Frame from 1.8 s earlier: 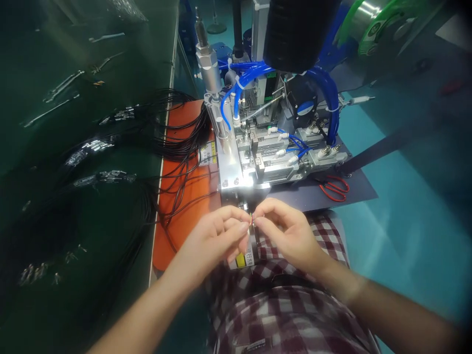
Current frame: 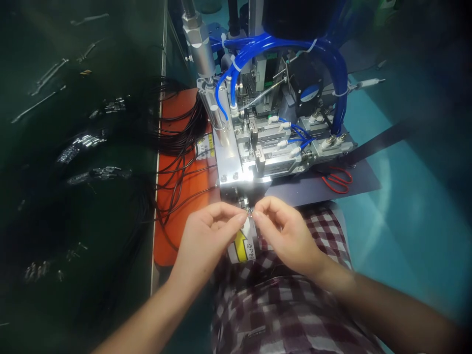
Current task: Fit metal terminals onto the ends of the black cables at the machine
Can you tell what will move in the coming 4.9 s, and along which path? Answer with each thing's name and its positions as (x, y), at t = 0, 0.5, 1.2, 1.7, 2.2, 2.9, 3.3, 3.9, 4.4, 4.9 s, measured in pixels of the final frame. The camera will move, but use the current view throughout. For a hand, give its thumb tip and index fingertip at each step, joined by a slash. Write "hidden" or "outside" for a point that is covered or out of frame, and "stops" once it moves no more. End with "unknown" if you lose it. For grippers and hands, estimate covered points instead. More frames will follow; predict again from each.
left hand: (247, 213)/(245, 220) (247, 210)/(240, 223) (250, 217)/(244, 227) (248, 214)/(243, 225) (247, 212)/(243, 223) (249, 217)/(244, 227) (250, 218)/(245, 227) (251, 218)/(247, 228) (250, 215)/(248, 224) (257, 220)/(250, 221)
right hand: (252, 214)/(256, 223) (245, 205)/(250, 213) (247, 205)/(250, 213) (247, 210)/(252, 216) (247, 211)/(253, 217) (249, 212)/(250, 211) (252, 216)/(255, 218) (249, 214)/(254, 220) (251, 213)/(255, 219) (252, 213)/(256, 224)

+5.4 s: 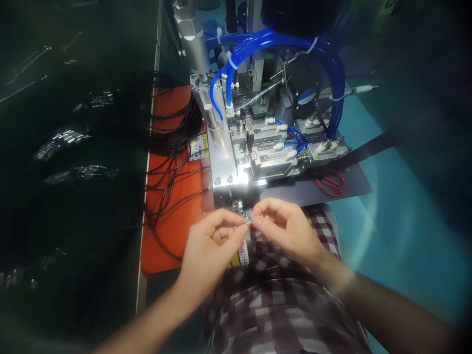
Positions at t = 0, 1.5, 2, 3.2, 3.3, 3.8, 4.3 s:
left hand: (252, 228)/(245, 228) (250, 229)/(244, 235) (249, 219)/(247, 220) (244, 212)/(241, 222) stops

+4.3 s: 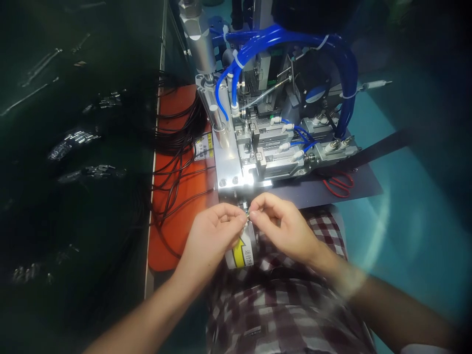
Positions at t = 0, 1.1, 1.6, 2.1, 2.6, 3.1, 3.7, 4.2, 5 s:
left hand: (249, 216)/(246, 224) (248, 216)/(247, 222) (249, 217)/(247, 224) (249, 218)/(248, 225) (254, 220)/(250, 226) (235, 217)/(246, 211) (230, 214)/(244, 206) stops
right hand: (250, 214)/(252, 219) (247, 217)/(253, 222) (248, 219)/(255, 223) (250, 215)/(255, 223) (253, 215)/(261, 227) (252, 201)/(259, 214) (250, 199)/(254, 211) (250, 201)/(253, 210) (250, 203)/(253, 212)

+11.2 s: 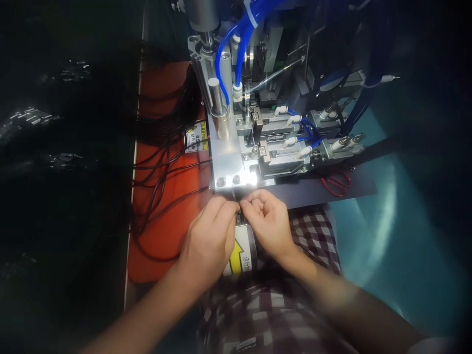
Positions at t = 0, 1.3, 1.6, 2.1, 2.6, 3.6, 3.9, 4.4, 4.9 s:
black cable with stripped end: (146, 253) (144, 251) (142, 250) (143, 249) (142, 249) (156, 213) (154, 223) (154, 228) (157, 222)
left hand: (233, 214)/(241, 213) (227, 219)/(241, 208) (228, 218)/(240, 208) (226, 217)/(240, 208) (227, 218)/(240, 209) (175, 234)/(195, 207) (220, 232)/(236, 212) (225, 227)/(237, 213) (173, 238)/(186, 221)
right hand: (243, 203)/(247, 208) (251, 200)/(253, 212) (249, 199)/(253, 211) (249, 200)/(253, 214) stops

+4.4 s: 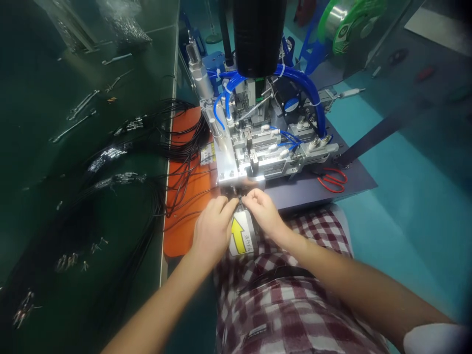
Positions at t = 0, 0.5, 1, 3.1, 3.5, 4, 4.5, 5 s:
black cable with stripped end: (180, 219) (182, 216) (184, 209) (187, 188) stops
black cable with stripped end: hidden hidden hidden (127, 262) (169, 225) (165, 243) (171, 234) (175, 225)
left hand: (229, 212)/(238, 204) (193, 220)/(202, 210) (187, 223)/(199, 207) (113, 298)/(117, 304) (209, 238)/(224, 229) (222, 244)/(230, 247) (241, 218)/(248, 212) (243, 213)/(247, 208)
right hand: (243, 197)/(252, 205) (243, 198)/(251, 203) (244, 199)/(252, 204) (266, 289)/(280, 293) (232, 242)/(217, 267) (249, 225)/(247, 225) (255, 206)/(250, 216) (244, 211)/(249, 218)

